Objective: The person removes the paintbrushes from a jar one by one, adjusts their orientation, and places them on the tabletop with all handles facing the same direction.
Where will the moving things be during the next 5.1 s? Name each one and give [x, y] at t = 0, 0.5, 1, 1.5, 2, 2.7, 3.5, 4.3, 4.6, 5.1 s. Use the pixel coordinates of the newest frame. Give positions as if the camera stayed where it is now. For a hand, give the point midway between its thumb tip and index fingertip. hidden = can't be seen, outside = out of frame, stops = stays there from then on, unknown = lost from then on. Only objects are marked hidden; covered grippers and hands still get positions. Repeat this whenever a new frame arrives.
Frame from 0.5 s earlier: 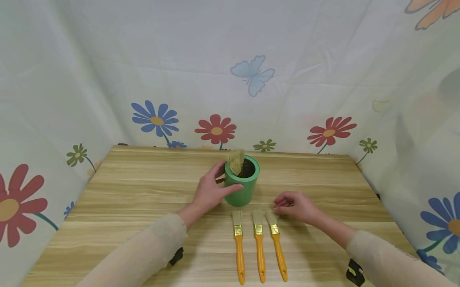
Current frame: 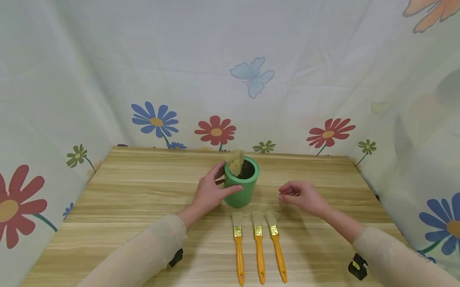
right hand: [274, 194] [269, 175] [261, 162] [251, 154] [242, 150] [236, 152] [238, 154] [245, 147] [246, 142] [254, 129]

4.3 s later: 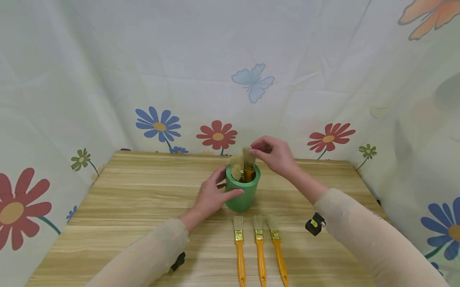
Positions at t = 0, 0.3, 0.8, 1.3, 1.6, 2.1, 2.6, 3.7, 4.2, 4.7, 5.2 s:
wide orange-handled paintbrush: [249, 169] [248, 168] [250, 160] [258, 147] [265, 150] [278, 170] [286, 195] [294, 226] [294, 231] [297, 241] [298, 245]
right hand: [246, 150] [247, 145] [255, 133] [268, 120] [276, 122] [284, 140] [286, 163] [287, 191] [286, 197] [286, 205] [287, 210]

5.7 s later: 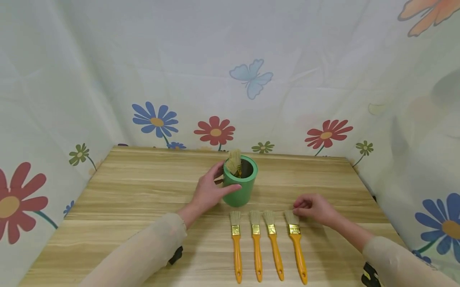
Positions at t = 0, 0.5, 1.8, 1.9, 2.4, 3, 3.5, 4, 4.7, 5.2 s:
right hand: [287, 208] [285, 195] [255, 157] [253, 156] [244, 155] [232, 162] [228, 163] [226, 164] [227, 166] [235, 165]

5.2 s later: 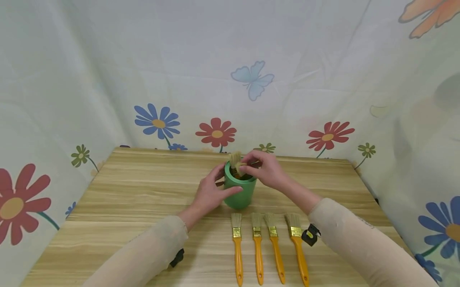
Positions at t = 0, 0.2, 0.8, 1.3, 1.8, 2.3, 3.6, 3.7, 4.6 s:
narrow orange-handled paintbrush: [241, 172] [242, 172] [244, 170] [251, 161] [262, 151] [274, 145] [297, 179] [300, 183] [315, 215]
right hand: [236, 166] [237, 166] [240, 153] [252, 139] [268, 126] [283, 120] [303, 154] [303, 157] [309, 186]

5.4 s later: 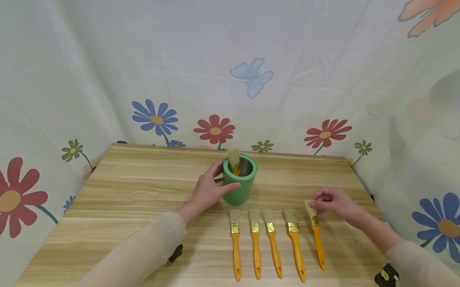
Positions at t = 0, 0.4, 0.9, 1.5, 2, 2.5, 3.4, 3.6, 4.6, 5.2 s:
narrow orange-handled paintbrush: [316, 231] [316, 235] [316, 238] [314, 239] stops
right hand: [304, 202] [304, 205] [303, 208] [304, 209] [303, 200] [295, 184] [269, 160] [264, 158] [242, 153] [233, 152]

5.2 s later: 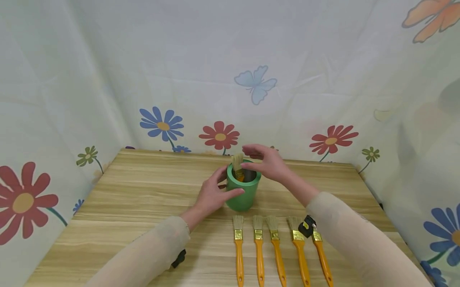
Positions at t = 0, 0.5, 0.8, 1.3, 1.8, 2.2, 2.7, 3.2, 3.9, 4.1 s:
wide orange-handled paintbrush: [239, 172] [240, 172] [240, 173] [244, 174] [244, 174] [247, 171] [256, 160] [270, 152] [291, 174] [296, 181]
right hand: [237, 157] [232, 158] [231, 159] [237, 159] [241, 158] [247, 148] [262, 134] [278, 127] [292, 146] [295, 152]

